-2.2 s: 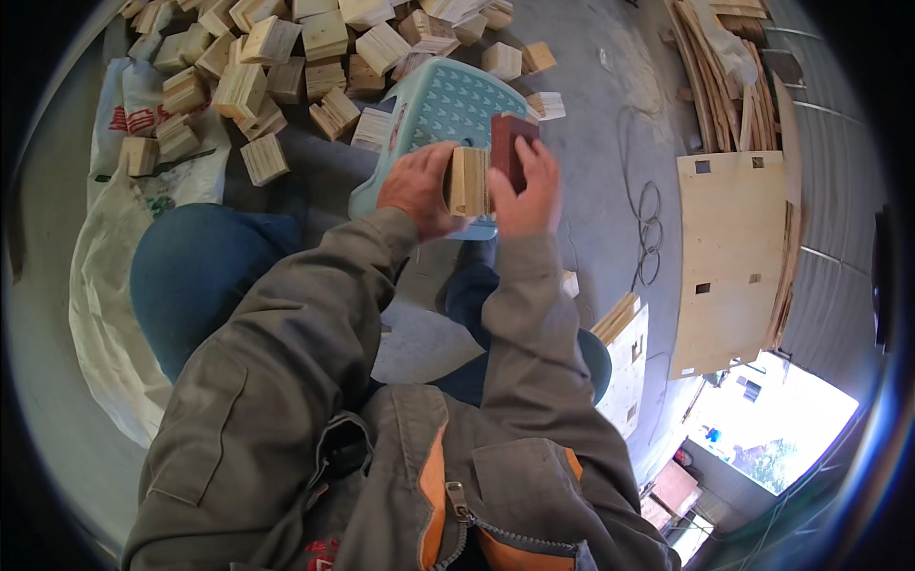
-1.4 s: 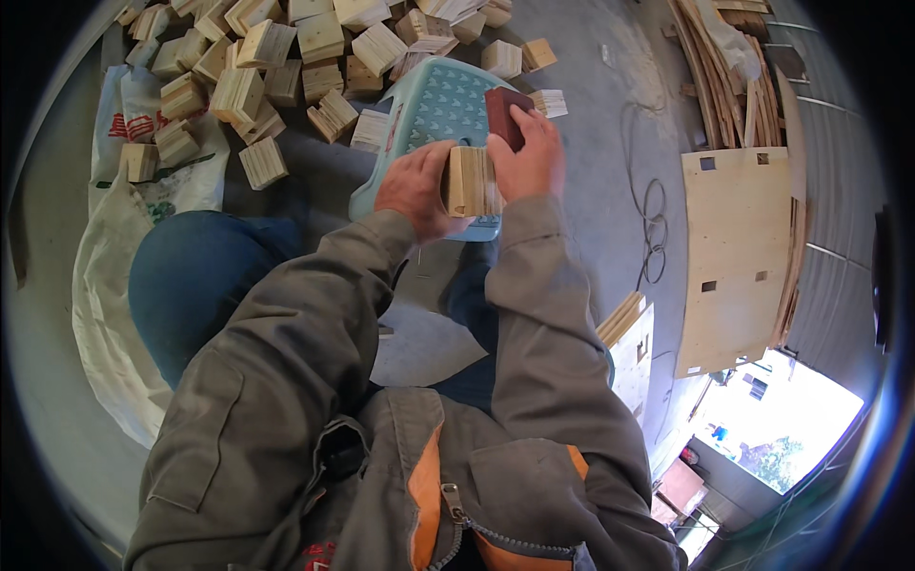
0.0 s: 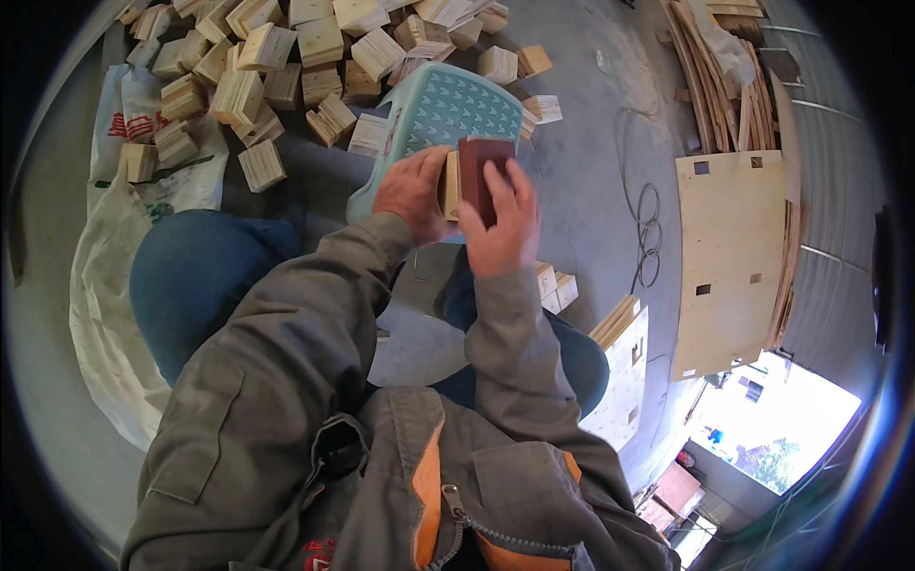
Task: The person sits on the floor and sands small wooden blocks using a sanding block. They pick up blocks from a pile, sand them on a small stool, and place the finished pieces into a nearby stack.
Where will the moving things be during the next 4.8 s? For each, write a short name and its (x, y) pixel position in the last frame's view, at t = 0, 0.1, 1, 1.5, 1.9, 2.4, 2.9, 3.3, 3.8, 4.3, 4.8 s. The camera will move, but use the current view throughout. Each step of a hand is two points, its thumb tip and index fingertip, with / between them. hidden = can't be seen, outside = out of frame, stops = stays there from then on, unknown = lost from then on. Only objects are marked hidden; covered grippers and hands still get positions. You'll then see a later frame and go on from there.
layered plywood block: (460, 186) (474, 179) (476, 188) (476, 186) (471, 187) (475, 186) (470, 187) (464, 181) (468, 194) (487, 180) (471, 170)
red-brown sanding block: (486, 180) (489, 230) (519, 150) (505, 237) (508, 117) (595, 181) (618, 200) (641, 207) (646, 216) (635, 208) (635, 213)
left hand: (462, 213)/(449, 146) (468, 214)/(453, 148) (467, 217)/(457, 149) (467, 214)/(456, 148) (466, 217)/(455, 149) (460, 218)/(454, 151) (452, 226)/(450, 142) (457, 206)/(439, 134) (454, 198)/(455, 152) (455, 204)/(476, 165) (441, 197)/(464, 171)
right hand: (463, 209)/(490, 165) (463, 257)/(489, 214) (499, 170)/(526, 138) (479, 260)/(508, 222) (491, 137)/(521, 106) (621, 182)/(603, 167) (646, 204)/(627, 186) (668, 213)/(646, 188) (670, 221)/(652, 197) (658, 213)/(643, 190) (655, 220)/(644, 197)

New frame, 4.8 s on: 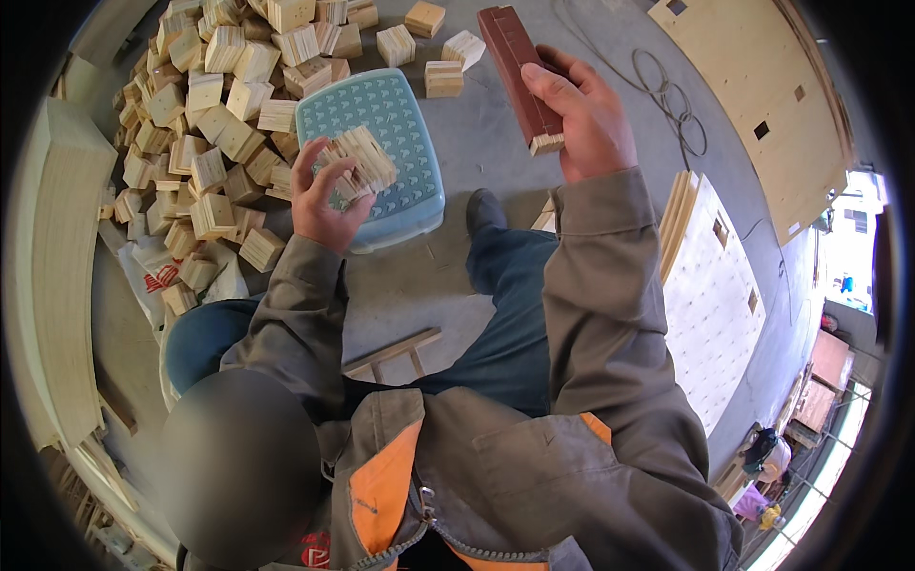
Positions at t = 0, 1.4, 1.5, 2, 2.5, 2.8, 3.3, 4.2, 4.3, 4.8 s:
red-brown sanding block: (520, 79) (507, 87) (506, 88) (499, 95) (494, 99) (492, 101) (477, 114) (380, 120) (384, 92) (396, 187)
left hand: (363, 196)/(352, 167) (368, 188)/(354, 181) (367, 192)/(356, 183) (363, 190)/(361, 187) (368, 190)/(365, 187) (343, 177)/(331, 169) (378, 208)/(309, 149) (387, 186)/(336, 145) stops
right hand: (529, 67)/(532, 55) (512, 83)/(524, 56) (509, 84)/(522, 57) (502, 96)/(521, 58) (497, 99)/(517, 61) (495, 102)/(514, 65) (472, 125)/(491, 83) (374, 147)/(373, 105) (380, 121)/(384, 80) (395, 222)/(386, 178)

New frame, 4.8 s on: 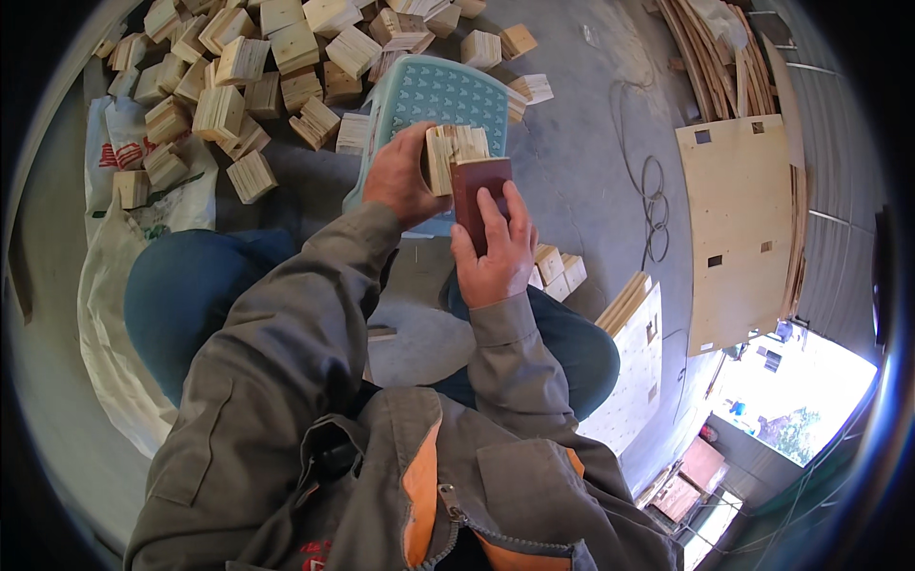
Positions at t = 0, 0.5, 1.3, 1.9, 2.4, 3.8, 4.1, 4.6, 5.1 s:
layered plywood block: (455, 153) (457, 159) (459, 160) (426, 149) (416, 154) (455, 165) stops
red-brown sanding block: (483, 204) (496, 107) (489, 110) (481, 189) (469, 122) (494, 195) (492, 100) (487, 214) (499, 111)
left hand: (456, 186)/(436, 125) (456, 193)/(440, 124) (453, 190)/(437, 127) (431, 175)/(418, 118) (418, 181)/(401, 125) (452, 196)/(441, 129) stops
right hand: (459, 233)/(483, 193) (480, 128)/(506, 98) (493, 106)/(494, 87) (480, 200)/(494, 174) (467, 131)/(476, 114) (474, 223)/(496, 184) (481, 122)/(498, 90) (463, 239)/(488, 199) (480, 134)/(507, 100)

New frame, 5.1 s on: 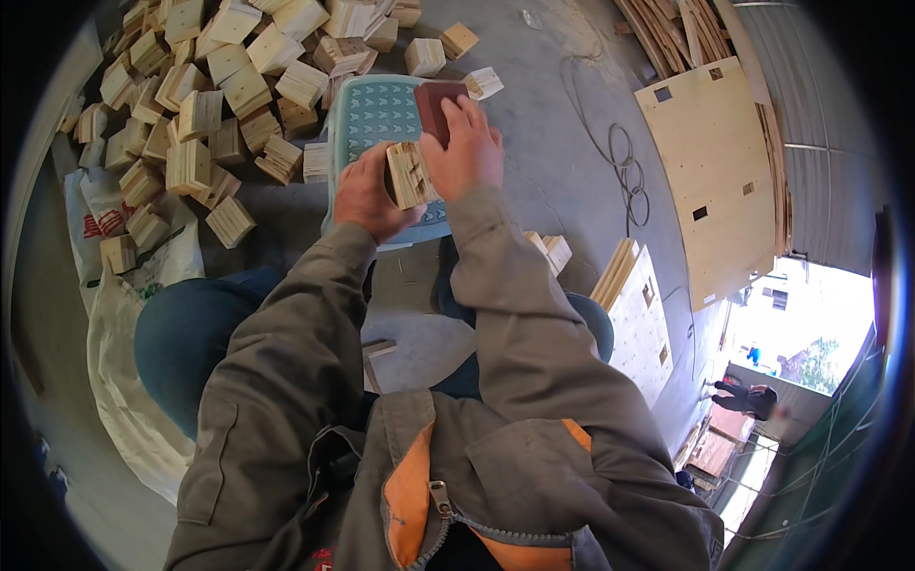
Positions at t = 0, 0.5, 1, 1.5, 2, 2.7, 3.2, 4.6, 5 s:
layered plywood block: (410, 174) (400, 178) (402, 176) hidden hidden (390, 173) (376, 161) (381, 186) (373, 184)
red-brown sanding block: (442, 114) (429, 173) (427, 146) (405, 153) (408, 158) (408, 109) (450, 179) (452, 214) (418, 210)
left hand: (416, 203)/(394, 144) (419, 199)/(391, 146) (419, 198)/(392, 144) (414, 196)/(395, 150) (414, 196)/(395, 150) (407, 205)/(385, 142) (378, 183)/(359, 135) (374, 223)/(367, 140) (378, 212)/(363, 152)
right hand: (429, 140)/(448, 102) (419, 203)/(434, 159) (413, 178)/(426, 134) (394, 188)/(403, 142) (398, 194)/(410, 148) (399, 144)/(411, 107) (431, 216)/(450, 175) (438, 234)/(460, 195) (407, 234)/(427, 193)

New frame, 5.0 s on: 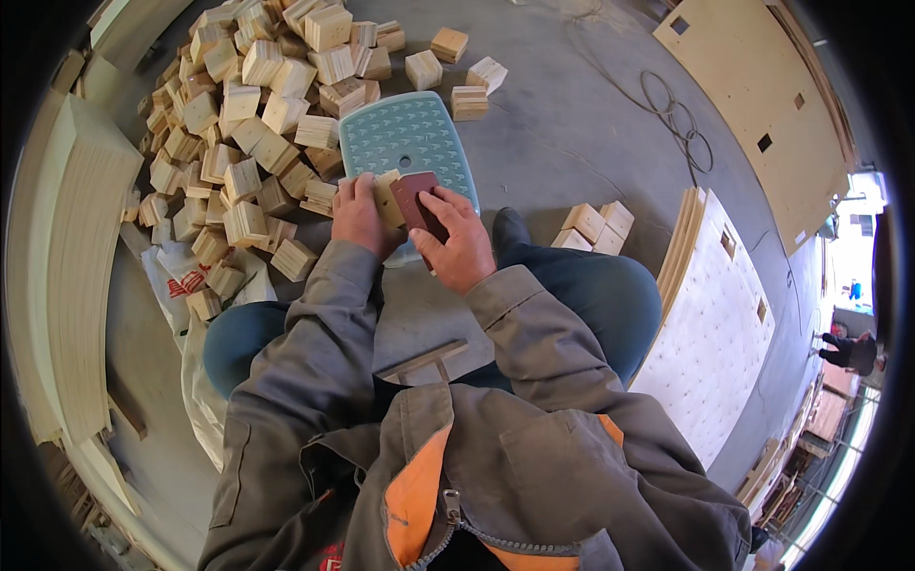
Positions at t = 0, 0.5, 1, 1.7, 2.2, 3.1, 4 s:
layered plywood block: (389, 198) (397, 197) (408, 195) (410, 189) stops
red-brown sanding block: (420, 210) (397, 149) (439, 219) (433, 199) (413, 157) (434, 186) (458, 215)
right hand: (416, 233)/(425, 192) (392, 166)/(399, 134) (431, 235)/(438, 194) (428, 208)/(439, 174) (410, 164)/(418, 139) (429, 182)/(430, 162) (451, 233)/(461, 193)

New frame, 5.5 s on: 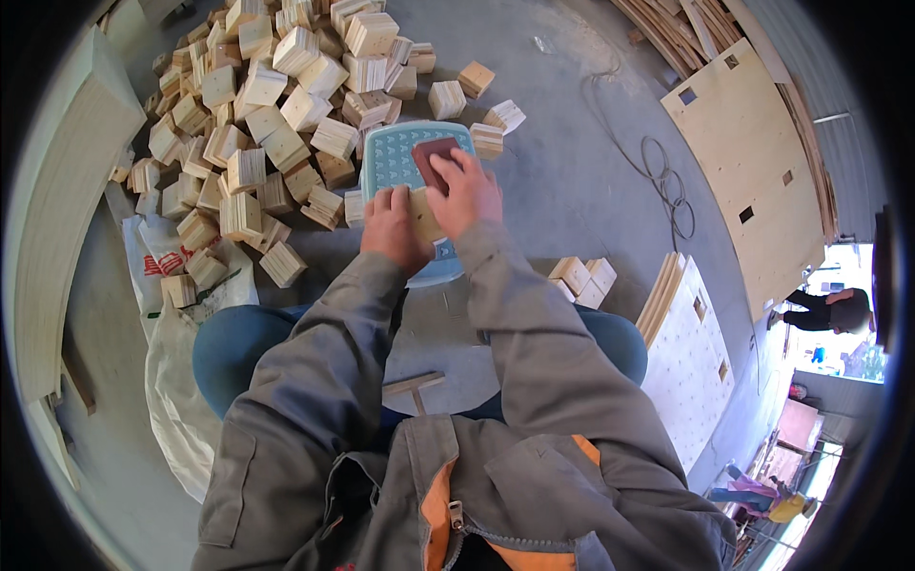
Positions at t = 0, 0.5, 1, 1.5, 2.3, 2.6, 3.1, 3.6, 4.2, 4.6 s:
layered plywood block: (425, 214) (425, 208) (426, 209) (400, 213) (405, 212) (403, 203) (400, 204) (414, 212) (395, 219) (398, 218)
red-brown sanding block: (439, 167) (462, 245) (544, 272) (562, 243) (565, 257) (557, 256) (553, 258) stops
left hand: (424, 239)/(405, 188) (426, 235)/(405, 188) (432, 243)/(402, 178) (360, 199)/(326, 186) (404, 250)/(382, 194) (401, 238)/(372, 182) (397, 239)/(367, 181) (413, 251)/(384, 187) (393, 208)/(372, 199) (386, 233)/(385, 179)
right hand: (432, 196)/(433, 161) (451, 276)/(458, 238) (533, 290)/(556, 254) (555, 258)/(577, 227) (557, 273)/(582, 238) (551, 275)/(575, 239) (544, 277)/(569, 238) (542, 280)/(569, 240) (540, 284)/(568, 241) (542, 287)/(570, 243)

